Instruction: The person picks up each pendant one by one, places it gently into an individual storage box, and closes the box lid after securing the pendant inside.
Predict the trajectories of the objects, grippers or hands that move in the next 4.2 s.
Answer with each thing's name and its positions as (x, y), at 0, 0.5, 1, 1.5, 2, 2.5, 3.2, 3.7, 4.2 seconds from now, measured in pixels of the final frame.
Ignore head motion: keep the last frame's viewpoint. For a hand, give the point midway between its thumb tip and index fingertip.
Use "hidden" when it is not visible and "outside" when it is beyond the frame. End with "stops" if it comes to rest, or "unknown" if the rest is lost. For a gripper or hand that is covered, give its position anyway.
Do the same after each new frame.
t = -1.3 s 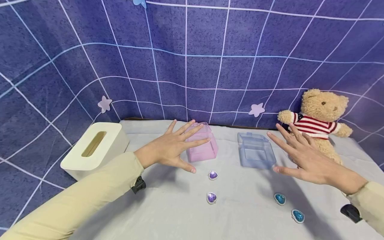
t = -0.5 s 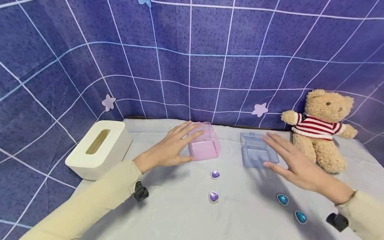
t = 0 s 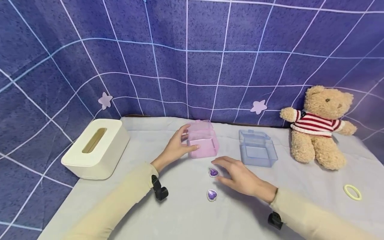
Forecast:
purple heart pendant: (214, 173) (214, 171) (220, 170) (215, 153) (206, 142) (201, 144) (197, 148) stops
left hand: (191, 136) (193, 143) (193, 146) stops
right hand: (211, 170) (208, 176) (213, 172) (209, 155) (200, 143) (194, 146) (192, 151) (192, 152) (194, 147)

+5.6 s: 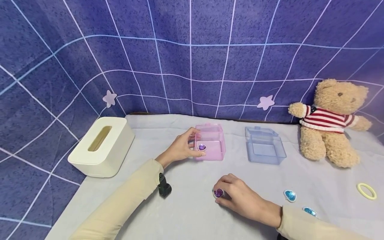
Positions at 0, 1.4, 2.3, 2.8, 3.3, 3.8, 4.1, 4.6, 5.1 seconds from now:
purple heart pendant: (218, 193) (222, 169) (213, 135) (211, 142) (212, 148) stops
left hand: (198, 144) (198, 144) (198, 144) (198, 144) (198, 144) (198, 144) (198, 143) (240, 139) (259, 141)
right hand: (211, 197) (214, 172) (207, 138) (207, 146) (209, 151) (210, 150) (214, 143) (269, 161) (281, 186)

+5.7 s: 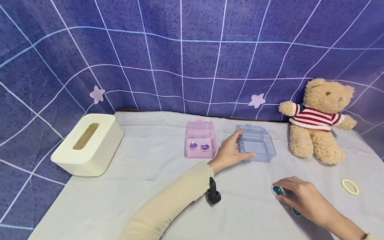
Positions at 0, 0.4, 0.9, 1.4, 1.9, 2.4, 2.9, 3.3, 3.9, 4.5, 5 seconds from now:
teal teardrop pendant: (277, 190) (278, 190) (278, 177) (272, 157) (261, 141) (249, 141) (246, 145) stops
right hand: (271, 192) (273, 191) (274, 179) (268, 159) (256, 143) (245, 144) (242, 147) (242, 147) (253, 151) (280, 196) (288, 214)

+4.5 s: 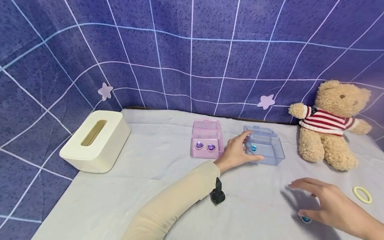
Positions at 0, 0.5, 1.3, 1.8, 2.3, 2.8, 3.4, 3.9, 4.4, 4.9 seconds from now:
teal teardrop pendant: (305, 218) (304, 215) (296, 193) (280, 164) (270, 146) (264, 149) (263, 151) stops
right hand: (289, 201) (296, 220) (284, 195) (273, 165) (262, 148) (260, 152) (259, 153) (270, 120) (270, 122) (276, 115)

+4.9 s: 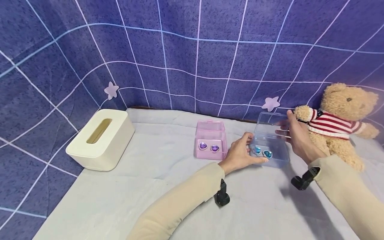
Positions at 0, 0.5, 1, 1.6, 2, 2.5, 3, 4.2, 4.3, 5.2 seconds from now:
blue translucent storage box: (270, 144) (270, 149) stops
left hand: (258, 149) (257, 148) (261, 149) (260, 145) (260, 146) (252, 142) (201, 135) (201, 140) stops
right hand: (281, 116) (279, 134) (278, 150) (275, 151) (274, 150) (273, 131) (231, 117) (223, 112) (222, 114) (219, 141)

